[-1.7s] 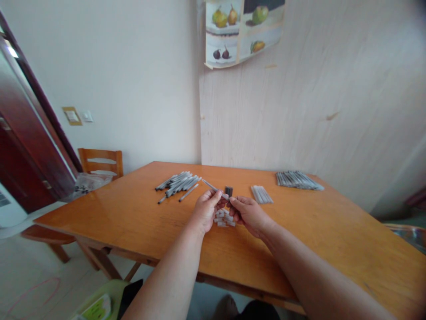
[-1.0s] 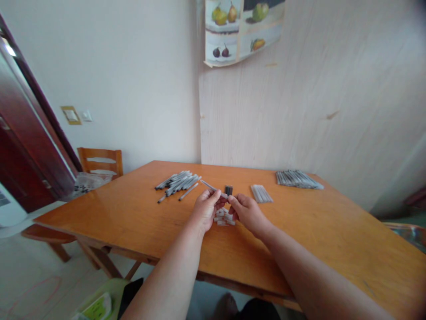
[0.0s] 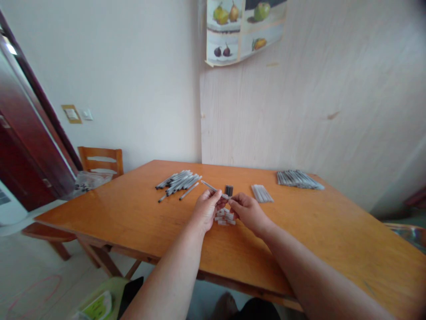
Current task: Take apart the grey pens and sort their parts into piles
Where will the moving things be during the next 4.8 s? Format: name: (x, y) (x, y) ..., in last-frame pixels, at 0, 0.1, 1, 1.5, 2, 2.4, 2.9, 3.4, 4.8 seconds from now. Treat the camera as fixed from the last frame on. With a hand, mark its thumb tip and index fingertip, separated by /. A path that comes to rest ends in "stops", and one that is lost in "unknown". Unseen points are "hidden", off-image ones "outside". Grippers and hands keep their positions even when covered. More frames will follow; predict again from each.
black pen tip: (231, 200) (231, 200) (231, 200) (230, 199) (230, 199) (237, 196) (254, 207) (253, 211) hidden
right hand: (229, 201)/(231, 205) (228, 202)/(231, 204) (229, 204)/(230, 203) (230, 201)/(230, 204) (232, 203)/(231, 204) (239, 200)/(238, 201) (257, 208)/(256, 209) (258, 214)/(256, 214) (232, 202)/(234, 205)

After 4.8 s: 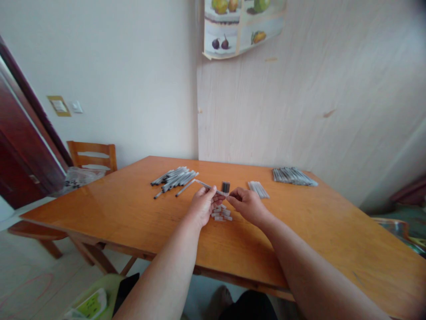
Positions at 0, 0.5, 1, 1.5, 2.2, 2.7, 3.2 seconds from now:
grey pen barrel: (208, 188) (196, 186) (191, 188) (192, 184) stops
black ink refill: (225, 195) (220, 190) (234, 187) (235, 190) (230, 192) (230, 188) hidden
left hand: (218, 187)/(217, 190) (200, 183)/(200, 186) (200, 186)/(198, 188) (202, 186)/(199, 187) stops
right hand: (229, 198)/(230, 202) (238, 196)/(239, 200) (243, 192)/(244, 197) (239, 192)/(243, 196) (232, 194)/(236, 197) (231, 189)/(233, 192) (225, 191)/(228, 190)

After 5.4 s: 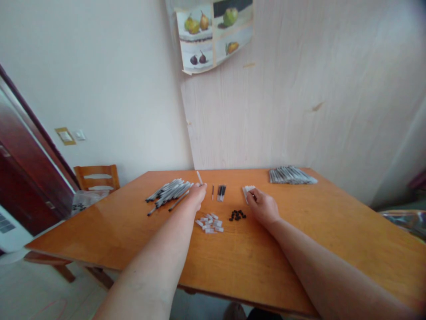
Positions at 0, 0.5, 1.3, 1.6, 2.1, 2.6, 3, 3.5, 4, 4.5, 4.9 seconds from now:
grey pen barrel: (200, 181) (210, 179) (217, 179) (232, 187) (240, 193) (243, 195) (243, 195) (243, 195) (243, 195) (243, 195) hidden
grey pen with black tip: (179, 201) (179, 201) (179, 201) (179, 201) (179, 201) (179, 201) (179, 201) (179, 201) (179, 200) (183, 198) (219, 196)
left hand: (207, 184)/(206, 188) (215, 183)/(216, 187) (220, 184)/(219, 188) (235, 192)/(232, 194) (244, 197)/(241, 198) (244, 197)/(242, 199) (243, 196)/(243, 199) (211, 187)/(212, 189) (179, 204)/(177, 202) (179, 203)/(178, 205) (210, 201)/(212, 199)
right hand: (248, 194)/(249, 199) (249, 194)/(248, 198) (255, 189)/(253, 194) (257, 188)/(255, 193) (257, 188)/(255, 193) (257, 189)/(254, 193) (257, 189)/(254, 194) (256, 190)/(254, 193) (256, 190)/(255, 194) (255, 190)/(254, 194) (241, 195)/(239, 183)

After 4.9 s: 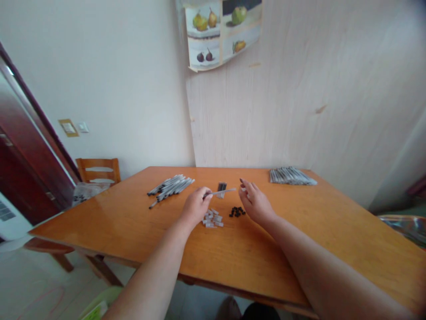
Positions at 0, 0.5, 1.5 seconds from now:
left hand: (211, 196)/(212, 195) (218, 187)/(217, 184) (218, 188)/(219, 191)
right hand: (242, 192)/(240, 181) (229, 201)/(228, 207) (224, 203)/(227, 212)

